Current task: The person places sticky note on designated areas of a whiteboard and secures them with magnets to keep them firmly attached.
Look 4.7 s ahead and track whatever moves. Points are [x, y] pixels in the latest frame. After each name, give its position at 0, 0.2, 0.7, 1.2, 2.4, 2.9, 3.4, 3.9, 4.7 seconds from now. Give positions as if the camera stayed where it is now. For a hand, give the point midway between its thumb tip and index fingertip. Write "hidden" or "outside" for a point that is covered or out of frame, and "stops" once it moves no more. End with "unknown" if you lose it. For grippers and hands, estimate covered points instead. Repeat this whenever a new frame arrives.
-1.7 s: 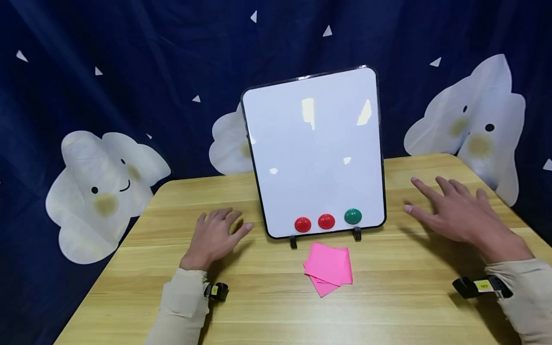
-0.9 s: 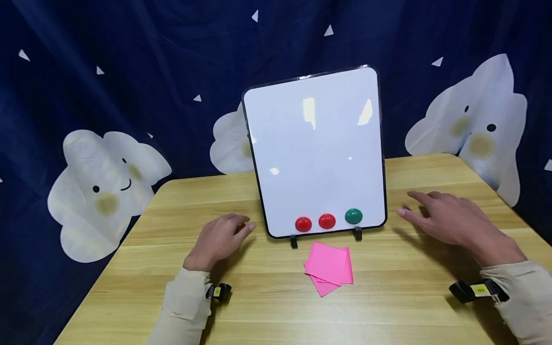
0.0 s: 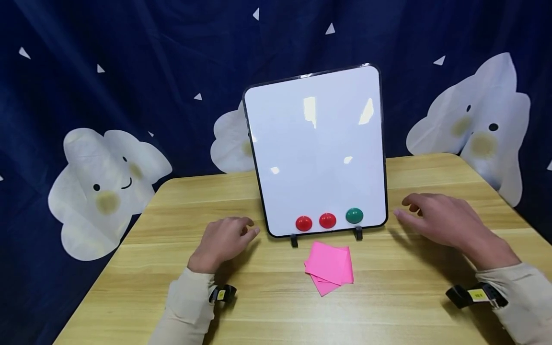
pink sticky note: [324, 285] [324, 285] [324, 285] [324, 285] [324, 285] [324, 285] [324, 285] [318, 289] [313, 284]
left hand: [253, 230] [256, 234] [266, 242] [273, 247] [293, 257] stops
right hand: [398, 209] [398, 213] [388, 222] [371, 232] [334, 248] [329, 255] [324, 262] [326, 262] [332, 254]

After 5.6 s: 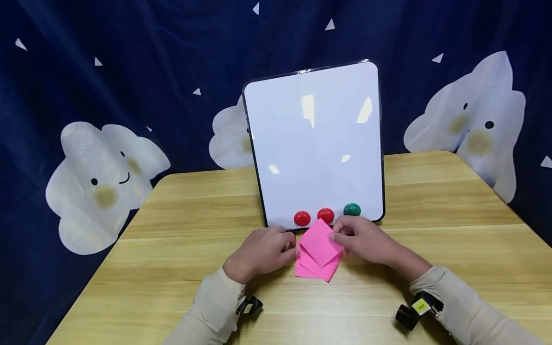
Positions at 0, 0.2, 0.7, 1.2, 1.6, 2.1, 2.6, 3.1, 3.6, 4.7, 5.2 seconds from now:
pink sticky note: [322, 242] [323, 241] [324, 239] [328, 232] [330, 229] [336, 213] [342, 205] [355, 193] [362, 186] [366, 171] [368, 164]
right hand: [331, 241] [332, 238] [333, 236] [337, 231] [340, 228] [348, 215] [356, 208] [369, 196] [376, 190] [379, 174] [381, 168]

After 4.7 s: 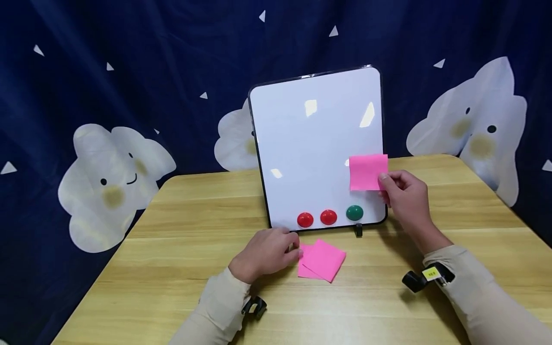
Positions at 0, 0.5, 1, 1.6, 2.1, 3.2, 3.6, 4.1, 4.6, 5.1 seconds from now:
left hand: [297, 254] [298, 254] [298, 253] [298, 253] [303, 247] [343, 220] [351, 218] [356, 216] stops

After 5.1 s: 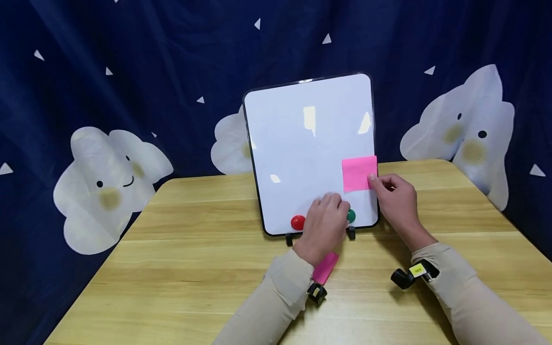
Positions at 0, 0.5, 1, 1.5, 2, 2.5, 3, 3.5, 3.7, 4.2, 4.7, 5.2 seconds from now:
green round magnet: [350, 216] [349, 216] [350, 216] [354, 212] [354, 206] [352, 192] [354, 185] [360, 179] [361, 177] stops
left hand: [346, 216] [345, 217] [346, 219] [349, 215] [349, 210] [348, 196] [350, 188] [354, 182] [356, 180] [357, 177] [355, 174] [352, 179]

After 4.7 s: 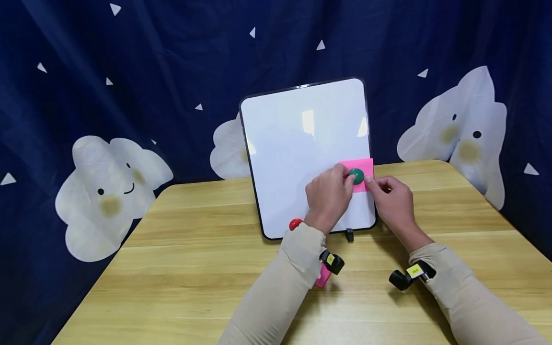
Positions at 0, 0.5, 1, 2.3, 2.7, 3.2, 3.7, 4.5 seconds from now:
left hand: [350, 176] [348, 181] [334, 190] [310, 209] [309, 213] [299, 223] [296, 230] [296, 237]
right hand: [369, 181] [369, 182] [371, 180] [376, 182] [373, 183] [355, 192] [330, 217] [320, 249]

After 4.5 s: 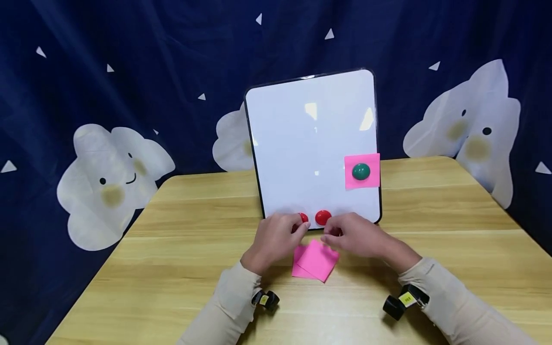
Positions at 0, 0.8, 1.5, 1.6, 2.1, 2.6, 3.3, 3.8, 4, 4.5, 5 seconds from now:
left hand: [300, 232] [303, 244] stops
right hand: [325, 244] [323, 256] [325, 256] [326, 256] [327, 257] [328, 256] [330, 254] stops

